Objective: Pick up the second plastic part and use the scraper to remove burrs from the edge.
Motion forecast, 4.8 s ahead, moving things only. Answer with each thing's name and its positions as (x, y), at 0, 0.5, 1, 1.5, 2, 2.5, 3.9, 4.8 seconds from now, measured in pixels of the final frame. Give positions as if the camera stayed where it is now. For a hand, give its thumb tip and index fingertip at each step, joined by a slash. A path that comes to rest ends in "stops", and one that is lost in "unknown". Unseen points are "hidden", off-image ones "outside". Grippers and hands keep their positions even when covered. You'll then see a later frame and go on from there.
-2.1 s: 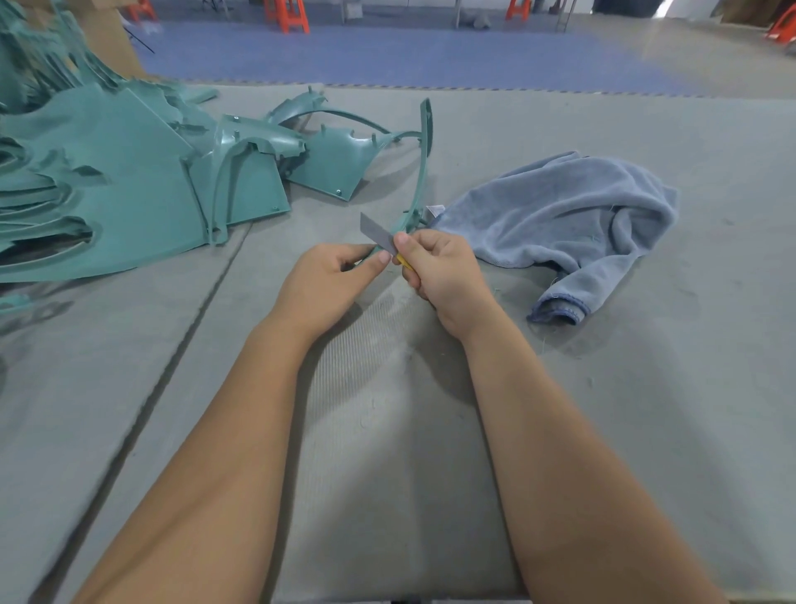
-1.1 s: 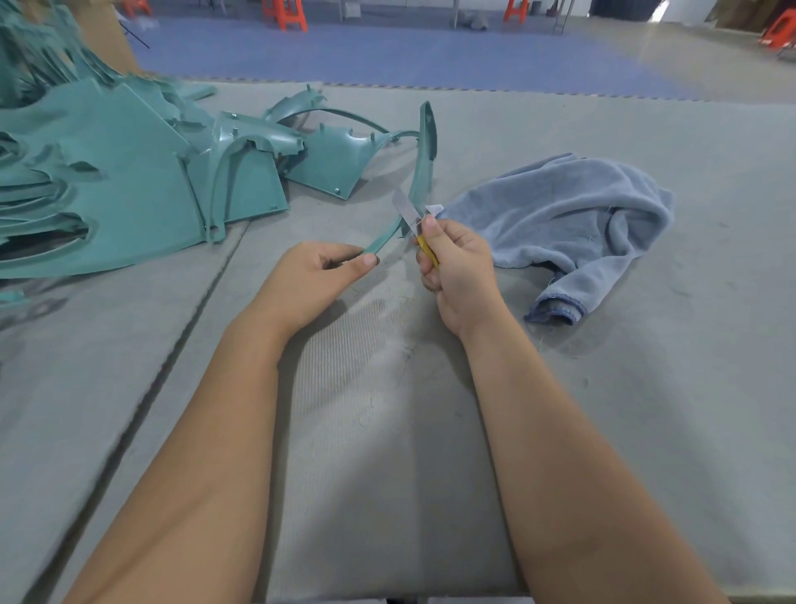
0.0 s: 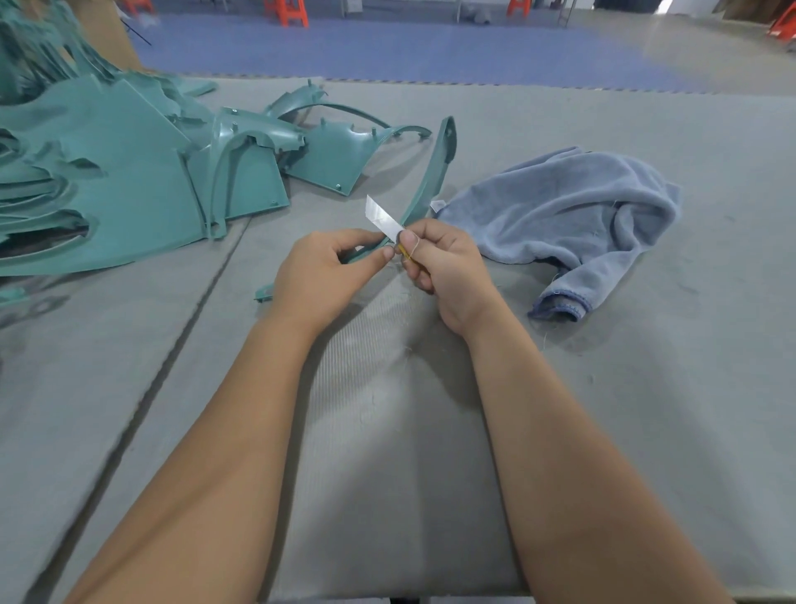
teal plastic panel with long curved arm: (427, 193) (430, 194) (430, 202) (399, 195) (407, 201) (413, 192) (415, 196) (421, 192)
scraper blade with yellow handle: (392, 229) (398, 223) (460, 202) (450, 206) (450, 188) (406, 229) (398, 227) (412, 215)
left hand: (393, 245)/(394, 234) (395, 238)/(395, 244) (395, 242)/(395, 241) (345, 218)/(347, 231) (364, 223)/(365, 232) (374, 234)/(372, 233) (372, 241)/(376, 247) (383, 238)/(369, 260)
right hand: (403, 236)/(400, 251) (411, 231)/(408, 245) (458, 211)/(452, 219) (449, 208)/(441, 217) (444, 208)/(421, 199) (406, 220)/(402, 253) (408, 224)/(404, 256) (427, 215)/(418, 241)

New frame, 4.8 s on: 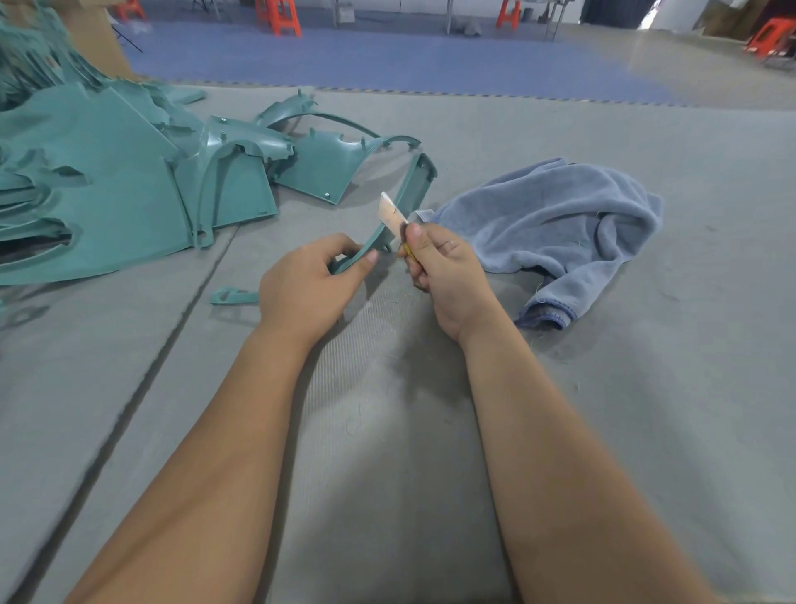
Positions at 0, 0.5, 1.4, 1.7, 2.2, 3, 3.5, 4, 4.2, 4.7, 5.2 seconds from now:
teal plastic panel with long curved arm: (408, 202) (392, 216) (400, 212) (391, 224) (398, 212) (387, 227) (391, 222) (391, 207) (388, 209) (383, 211) (379, 222)
scraper blade with yellow handle: (399, 224) (425, 218) (389, 232) (420, 214) (379, 229) (388, 215) (418, 209) (435, 173) (412, 159) (404, 160) (378, 197)
left hand: (370, 246)/(356, 268) (354, 245)/(347, 255) (361, 246)/(356, 272) (359, 250)/(347, 278) (360, 250)/(350, 277) (361, 254)/(342, 284) (361, 247)/(350, 279) (351, 229)/(331, 273) stops
right hand: (414, 224)/(405, 250) (426, 214)/(416, 240) (399, 230)/(394, 259) (428, 215)/(417, 242) (390, 225)/(393, 259) (400, 210)/(400, 244) (427, 198)/(410, 232) (442, 177)/(424, 190) (424, 163)/(411, 172) (408, 167)/(392, 167) (389, 197)/(378, 206)

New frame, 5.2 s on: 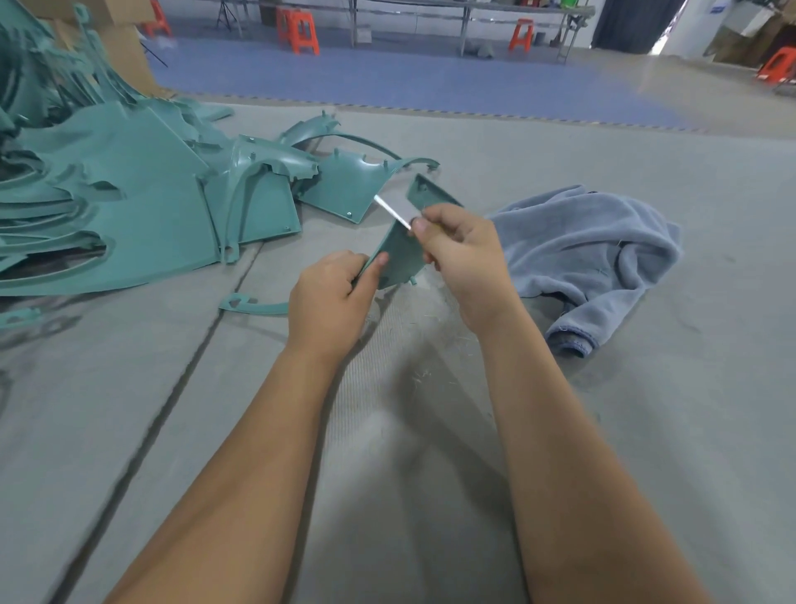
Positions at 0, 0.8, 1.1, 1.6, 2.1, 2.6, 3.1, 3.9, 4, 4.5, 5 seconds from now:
teal plastic panel with long curved arm: (405, 245) (408, 241) (408, 241) (407, 243) (416, 228) (416, 217) (430, 218) (434, 218) (435, 220) (437, 224) (444, 225)
scraper blade with yellow handle: (405, 222) (426, 190) (425, 192) (418, 212) (400, 247) (464, 208) (432, 278) (391, 273) (391, 274) (440, 236) (417, 256)
left hand: (378, 252)/(355, 294) (377, 252)/(356, 294) (377, 252)/(359, 296) (378, 252)/(356, 296) (382, 253)/(356, 299) (384, 263)/(383, 253) (394, 258)/(384, 263) (393, 267)/(378, 304) (392, 267)/(379, 300) (400, 273)/(406, 248) (388, 280)/(401, 272)
right hand: (416, 221)/(405, 231) (431, 191)/(422, 207) (434, 197)/(424, 215) (429, 212)/(426, 232) (406, 245)/(401, 262) (465, 216)/(458, 224) (419, 247)/(409, 275) (391, 273)/(417, 293) (392, 273)/(415, 294) (438, 243)/(442, 266) (420, 261)/(437, 283)

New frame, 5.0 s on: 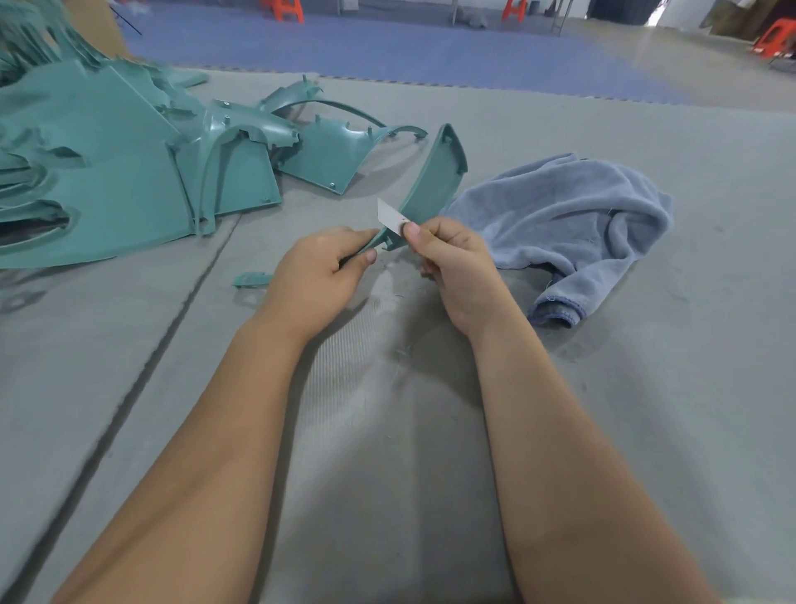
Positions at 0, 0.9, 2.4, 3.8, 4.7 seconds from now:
teal plastic panel with long curved arm: (429, 192) (429, 206) (417, 213) (419, 198) (424, 195)
scraper blade with yellow handle: (400, 224) (477, 181) (430, 182) (419, 205) (402, 227)
left hand: (371, 250)/(385, 243) (369, 254)/(387, 234) (373, 250)/(385, 227) (370, 245)/(382, 222) (366, 242)/(379, 235)
right hand: (404, 230)/(421, 252) (460, 190)/(455, 202) (439, 196)/(430, 203) (429, 212)/(420, 226) (411, 234)/(407, 244)

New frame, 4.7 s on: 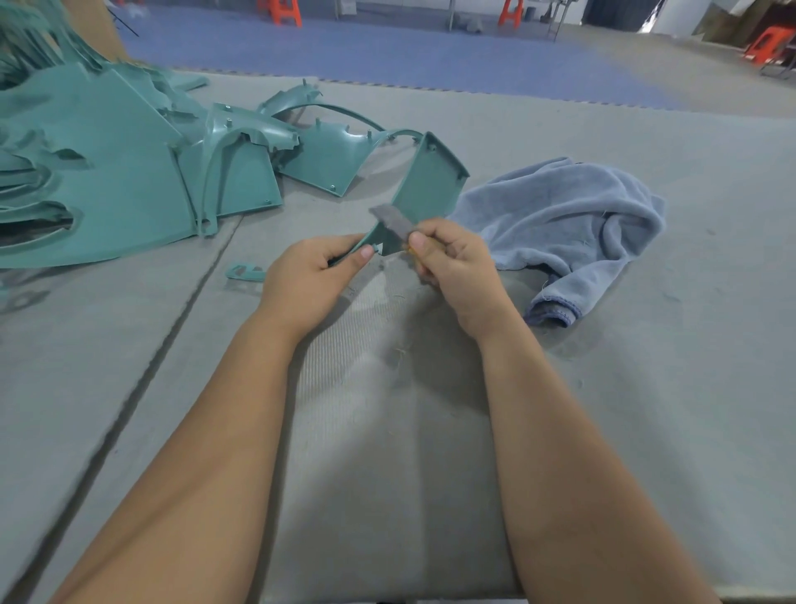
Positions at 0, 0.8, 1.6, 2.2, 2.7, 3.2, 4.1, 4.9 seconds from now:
teal plastic panel with long curved arm: (423, 197) (411, 200) (454, 170) (374, 210) (349, 185) (354, 193) stops
scraper blade with yellow handle: (402, 228) (430, 210) (520, 178) (406, 247) (472, 201) (439, 206) (441, 203) (430, 213)
left hand: (366, 242)/(379, 235) (368, 242)/(381, 227) (366, 252)/(374, 219) (304, 197)/(352, 209) (335, 222)/(323, 192) (331, 222)/(327, 200) (332, 225)/(331, 203) (326, 227)/(326, 204)
right hand: (411, 235)/(406, 245) (430, 213)/(427, 229) (481, 198)/(487, 195) (412, 263)/(400, 252) (475, 209)/(463, 234) (447, 212)/(429, 231) (449, 216)/(434, 237) (439, 226)/(437, 248)

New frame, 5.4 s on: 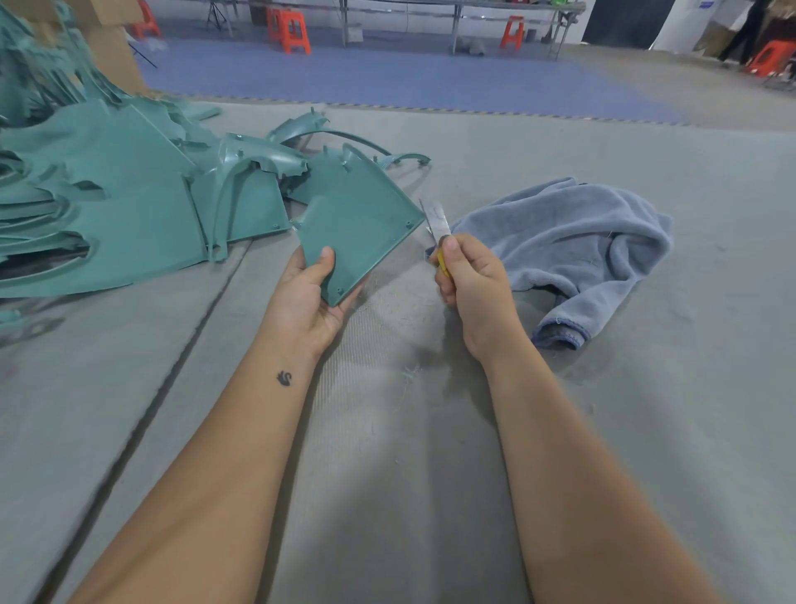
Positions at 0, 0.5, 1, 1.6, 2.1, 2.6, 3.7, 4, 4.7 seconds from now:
scraper blade with yellow handle: (439, 233) (424, 244) (388, 276) (379, 285) (424, 241) (420, 243) (372, 282) (389, 257) (379, 274)
left hand: (332, 251)/(329, 230) (332, 251)/(328, 230) (330, 249)/(326, 228) (335, 251)/(334, 232) (338, 251)/(337, 231) (335, 252)/(336, 232) (336, 252)/(346, 234) (339, 252)/(350, 234) (337, 254)/(343, 234)
right hand: (447, 242)/(435, 266) (434, 253)/(434, 278) (400, 275)/(404, 299) (391, 285)/(398, 307) (432, 249)/(425, 273) (431, 255)/(425, 281) (384, 286)/(391, 305) (402, 267)/(403, 287) (395, 278)/(402, 299)

